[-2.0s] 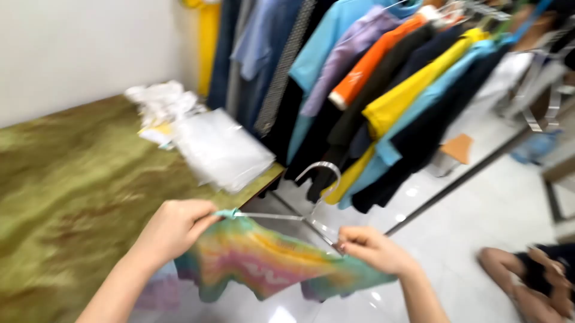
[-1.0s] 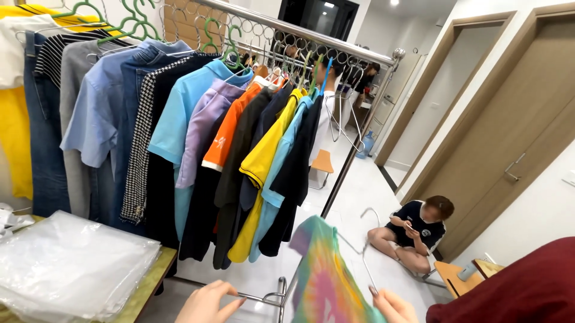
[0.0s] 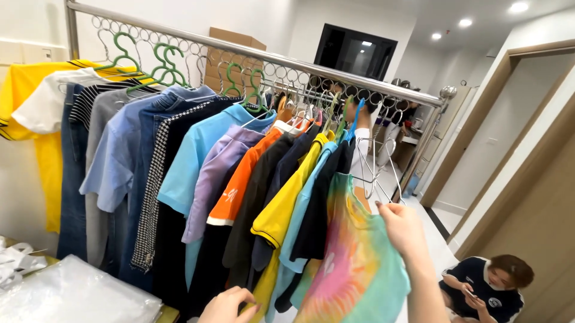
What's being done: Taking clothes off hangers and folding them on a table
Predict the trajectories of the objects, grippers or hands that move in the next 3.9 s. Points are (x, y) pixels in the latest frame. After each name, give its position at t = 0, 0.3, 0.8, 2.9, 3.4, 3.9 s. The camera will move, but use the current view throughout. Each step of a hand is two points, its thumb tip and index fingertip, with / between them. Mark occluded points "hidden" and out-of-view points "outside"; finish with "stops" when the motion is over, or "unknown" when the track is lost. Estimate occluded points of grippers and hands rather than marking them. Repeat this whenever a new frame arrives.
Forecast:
tie-dye shirt on a wire hanger: (346, 265) (364, 259) (371, 234) (345, 221) (347, 214) (341, 221)
left hand: (258, 306)/(253, 306) (275, 290)/(271, 290) (281, 285)/(277, 287) unknown
right hand: (377, 203)/(390, 223) (401, 205)/(418, 224) (388, 181)/(394, 200) (362, 144)/(360, 152) (365, 142)/(363, 148) (355, 146)/(369, 150)

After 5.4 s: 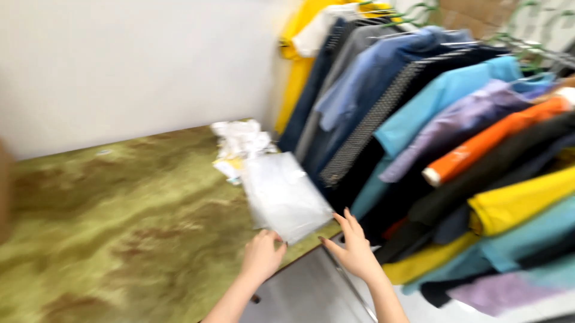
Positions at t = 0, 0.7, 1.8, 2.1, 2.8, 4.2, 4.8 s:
lavender shorts: (449, 124) (449, 124) (473, 112) (467, 113) (467, 108) (386, 217) (370, 251)
silver wire hanger: (529, 81) (529, 81) (529, 84) (526, 80) (522, 65) (407, 173) (393, 214)
left hand: (285, 244)/(281, 242) (513, 184)/(515, 184) (481, 106)/(469, 104) (486, 93)/(472, 101) (470, 95)/(457, 99) (392, 221)/(374, 227) (346, 184)/(348, 179)
right hand: (323, 241)/(333, 216) outside (504, 103)/(504, 108) (502, 104)/(506, 106) (505, 106)/(510, 106) (397, 189)/(398, 200) (407, 237)/(401, 249)

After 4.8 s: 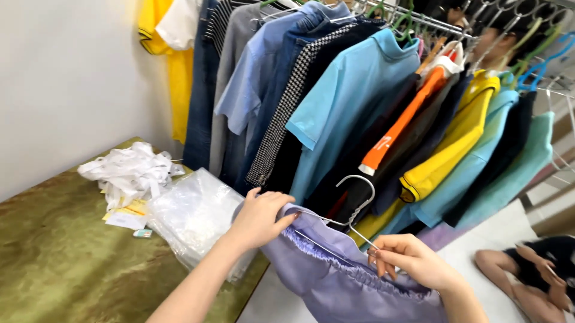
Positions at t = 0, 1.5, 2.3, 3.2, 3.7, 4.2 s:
lavender shorts: (346, 283) (299, 223) (301, 192) (308, 173) (301, 174) (294, 174)
silver wire hanger: (349, 224) (357, 207) (412, 102) (420, 66) (422, 53) (415, 53)
left hand: (296, 215)/(294, 204) (268, 169)/(249, 183) (293, 170)/(278, 181) (308, 163)/(293, 170) unknown
right hand: (375, 253)/(372, 265) (364, 210)/(376, 226) (438, 100)/(423, 126) (437, 37)/(435, 44) (435, 30)/(432, 36) (416, 33)/(429, 40)

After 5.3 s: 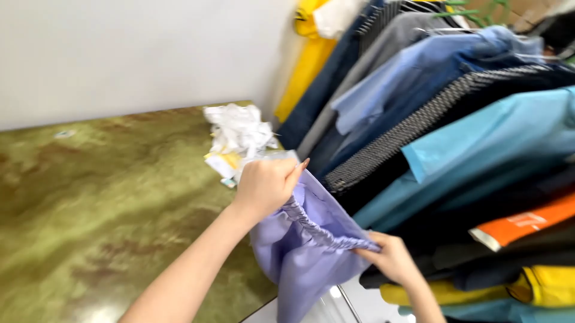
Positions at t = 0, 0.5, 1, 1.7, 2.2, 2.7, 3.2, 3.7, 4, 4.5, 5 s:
lavender shorts: (305, 247) (264, 300) outside (85, 286) (102, 264) (71, 263) (16, 311) (39, 302) (65, 283) (37, 252) (103, 212)
left hand: (304, 166)/(281, 182) (197, 321)/(165, 255) outside outside outside outside outside outside outside (91, 293)/(66, 264) outside/(16, 219)
right hand: (355, 252)/(353, 241) (333, 220)/(338, 221) (169, 222)/(174, 215) (150, 204)/(163, 190) (193, 190)/(202, 193) (105, 190)/(119, 198) outside (91, 271)/(106, 261) (112, 289)/(122, 287) (117, 215)/(118, 200) (136, 258)/(152, 245)

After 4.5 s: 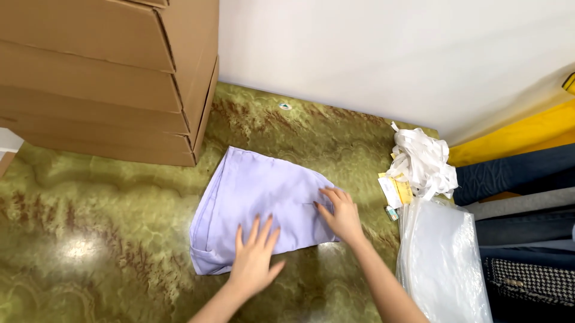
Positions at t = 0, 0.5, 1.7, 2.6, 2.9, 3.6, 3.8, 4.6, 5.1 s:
lavender shorts: (261, 206) (305, 192) (321, 206) (323, 201) (323, 208) (316, 195) (316, 196) (307, 205) (312, 207)
left hand: (284, 263)/(278, 230) (238, 193)/(255, 172) (290, 244)/(291, 242) (287, 242)/(296, 226) (289, 239)/(296, 241) (292, 226)/(300, 210) (288, 229)/(296, 220) (279, 236)/(299, 213) (282, 223)/(297, 203)
right hand: (318, 206)/(320, 191) (316, 250)/(324, 242) (313, 263)/(314, 245) (305, 254)/(312, 235) (302, 257)/(315, 247) (306, 231)/(314, 209) (303, 255)/(312, 219) (309, 218)/(322, 209) (306, 237)/(316, 211)

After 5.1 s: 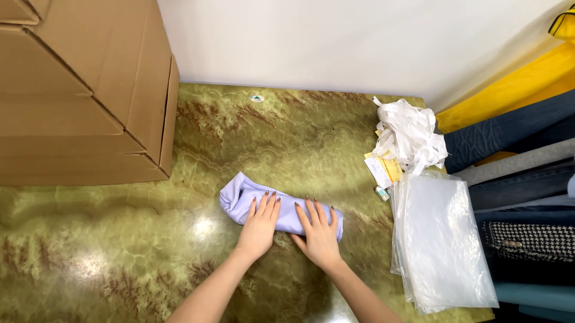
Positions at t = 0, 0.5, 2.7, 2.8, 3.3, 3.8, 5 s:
lavender shorts: (281, 212) (275, 205) (278, 102) (278, 102) hidden hidden hidden
left hand: (266, 223)/(278, 201) (271, 227)/(273, 199) (286, 219)/(276, 198) (314, 225)/(305, 204) outside/(478, 310) outside outside
right hand: (292, 234)/(297, 206) (288, 224)/(294, 195) (302, 247)/(307, 232) (323, 254)/(326, 239) outside outside outside

